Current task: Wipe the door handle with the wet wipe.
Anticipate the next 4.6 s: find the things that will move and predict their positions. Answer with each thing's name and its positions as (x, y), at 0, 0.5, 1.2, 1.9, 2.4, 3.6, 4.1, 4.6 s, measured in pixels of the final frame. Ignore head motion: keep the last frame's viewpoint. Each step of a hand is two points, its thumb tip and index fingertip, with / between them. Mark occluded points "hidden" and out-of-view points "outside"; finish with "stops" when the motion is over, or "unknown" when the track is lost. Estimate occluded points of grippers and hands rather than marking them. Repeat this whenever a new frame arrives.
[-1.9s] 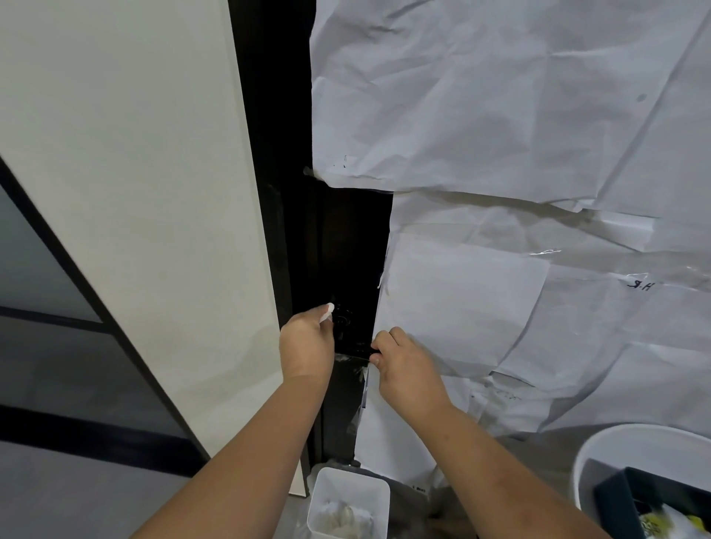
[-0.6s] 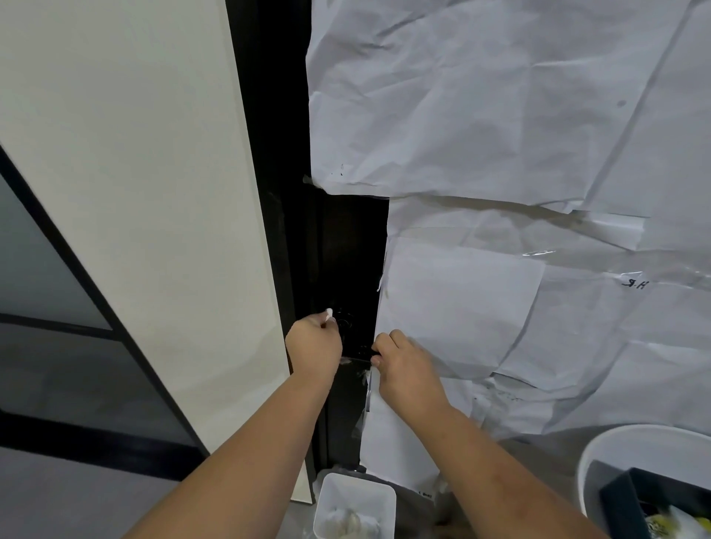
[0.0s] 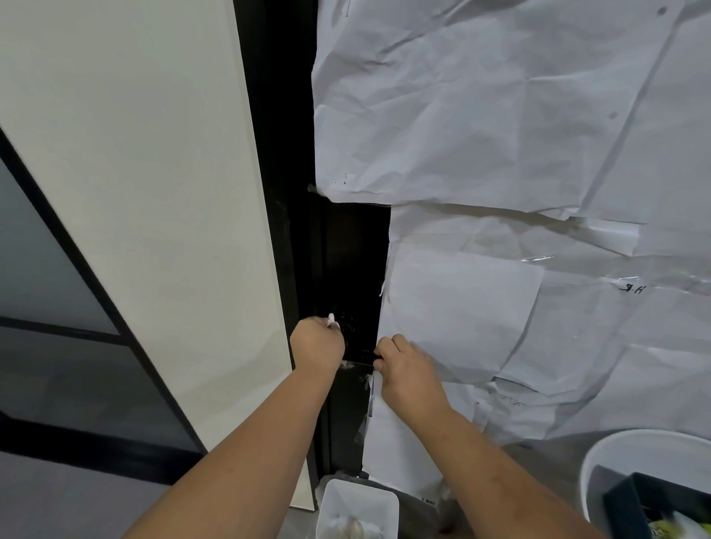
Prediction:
white wet wipe: (332, 321) (335, 318) (339, 317) (331, 295) (329, 320) (341, 343) (337, 310) (334, 335)
left hand: (330, 321)/(329, 319) (332, 327)/(329, 311) (334, 326)/(331, 309) (314, 305)/(321, 287) (308, 347)/(319, 320) (336, 336)/(338, 331) (325, 358)/(331, 328) (322, 343)/(331, 334)

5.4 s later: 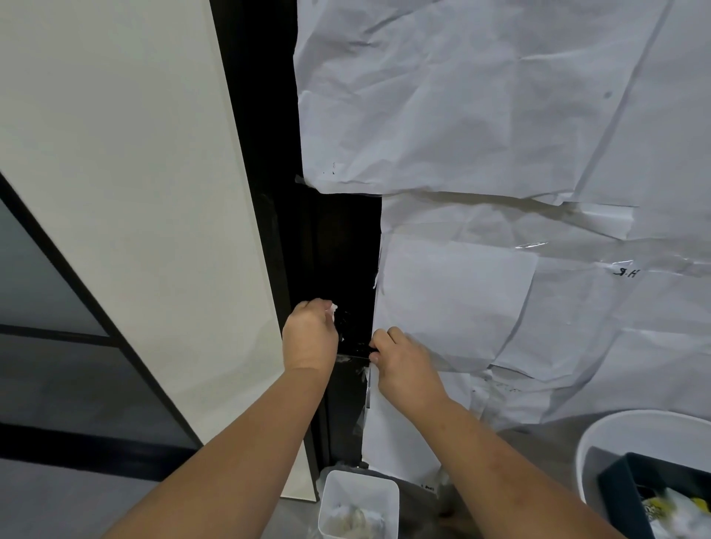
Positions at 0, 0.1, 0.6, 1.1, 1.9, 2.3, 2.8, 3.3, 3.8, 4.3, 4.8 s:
white wet wipe: (333, 310) (333, 317) (342, 344) (352, 339) (352, 338) (339, 335) (323, 323) (330, 307) (325, 317) (348, 336) (325, 339)
left hand: (322, 312)/(328, 304) (322, 316)/(325, 309) (332, 328)/(330, 330) (354, 358)/(344, 340) (354, 337)/(345, 337) (333, 335)/(332, 336) (329, 324)/(331, 326) (318, 322)/(326, 306) (320, 327)/(321, 337) (333, 322)/(332, 327) (316, 325)/(326, 327)

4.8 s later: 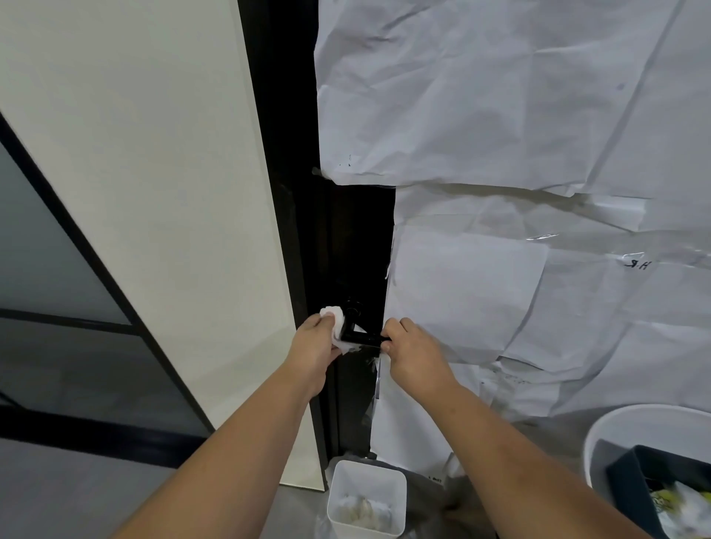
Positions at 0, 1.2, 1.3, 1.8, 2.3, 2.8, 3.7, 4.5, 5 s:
white wet wipe: (338, 328) (351, 340) (352, 343) (354, 353) (348, 343) (354, 333) (391, 341) (416, 350) (374, 342)
left hand: (328, 314)/(339, 316) (351, 328)/(342, 333) (348, 329)/(341, 338) (343, 345)/(339, 343) (335, 341)/(339, 332) (307, 309)/(278, 256) stops
right hand: (387, 341)/(386, 339) (385, 340)/(386, 338) (389, 339)/(386, 336) (394, 338)/(387, 332) (358, 333)/(350, 325) (371, 349)/(361, 332) (424, 374)/(405, 355) (425, 353)/(425, 345) (361, 362)/(362, 336)

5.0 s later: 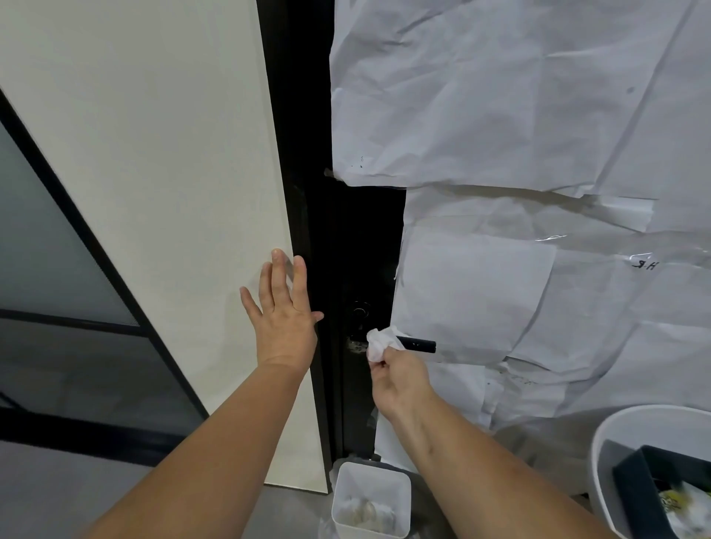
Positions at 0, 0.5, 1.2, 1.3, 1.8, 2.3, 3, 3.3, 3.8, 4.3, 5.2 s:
white wet wipe: (382, 342) (355, 334) (347, 331) (343, 333) (323, 275) (323, 306) (323, 319) (330, 282) (357, 246) (328, 310) (348, 327)
left hand: (317, 313)/(290, 258) (315, 316)/(289, 257) (313, 316)/(291, 254) (308, 316)/(292, 254) (284, 317)/(292, 256) (263, 325)/(292, 256) (302, 306)/(291, 257) (303, 313)/(290, 256) (303, 313)/(289, 257) (305, 314)/(290, 257) (313, 319)/(290, 260)
right hand: (370, 363)/(371, 337) (370, 335)/(361, 319) (363, 342)/(352, 333) (358, 333)/(349, 323) (327, 302)/(321, 282) (330, 319)/(320, 304) (338, 337)/(325, 323) (340, 312)/(333, 289) (363, 276)/(363, 247) (340, 329)/(332, 319) (365, 333)/(352, 318)

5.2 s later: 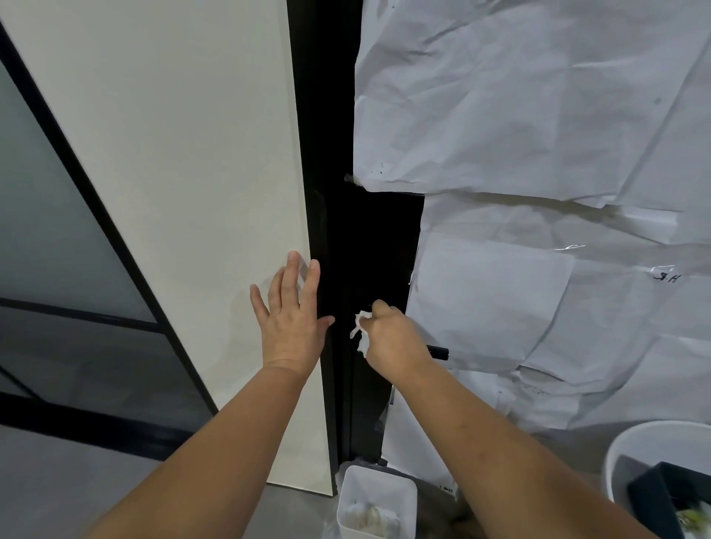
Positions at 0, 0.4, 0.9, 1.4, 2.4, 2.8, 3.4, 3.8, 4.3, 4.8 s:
white wet wipe: (361, 330) (385, 338) (445, 339) (391, 355) (366, 332) (357, 325) (375, 322) (376, 310) (376, 310) (371, 333)
left hand: (326, 321)/(307, 262) (326, 322)/(308, 262) (327, 321)/(308, 262) (327, 321)/(309, 262) (346, 309)/(355, 323) (343, 337)/(340, 350) (377, 317)/(369, 321) (366, 314)/(362, 327) (363, 305)/(370, 304) (365, 337)/(373, 316)
right hand: (378, 337)/(365, 321) (403, 347)/(395, 346) (454, 374)/(444, 349) (385, 369)/(391, 350) (378, 343)/(372, 326) (412, 362)/(397, 341) (412, 365)/(396, 338) (409, 364)/(395, 336) (411, 363)/(396, 336) (387, 339)/(378, 321)

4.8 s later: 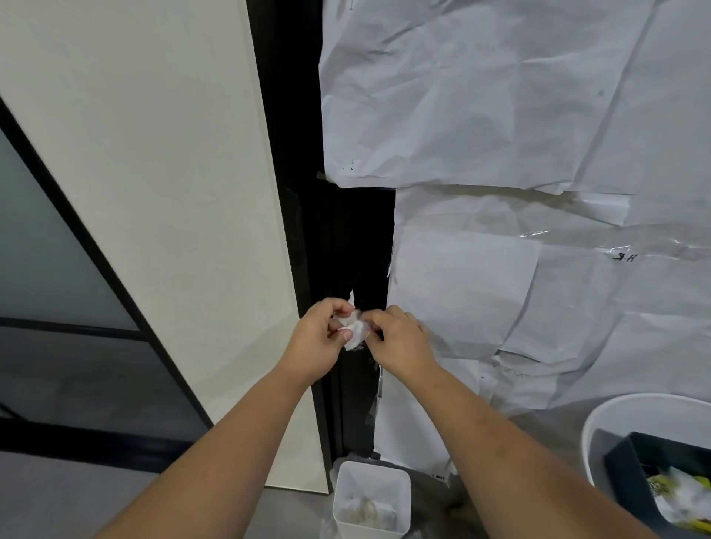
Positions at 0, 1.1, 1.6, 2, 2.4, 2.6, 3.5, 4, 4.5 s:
white wet wipe: (353, 327) (364, 325) (362, 317) (364, 326) (369, 337) (367, 338) (384, 364) (400, 440) (382, 481)
left hand: (347, 331)/(354, 309) (366, 322)/(367, 321) (351, 321)/(349, 300) (354, 316)/(358, 302) (355, 326)/(350, 327) (366, 334)/(357, 336) (371, 365)/(374, 361) (380, 439)/(389, 432) (370, 483)/(375, 485)
right hand: (369, 331)/(360, 314) (376, 327)/(374, 330) (361, 335)/(360, 337) (375, 343)/(370, 348) (389, 335)/(382, 325) (391, 351)/(381, 342) (411, 381)/(402, 375) (422, 442)/(407, 438) (401, 496)/(385, 483)

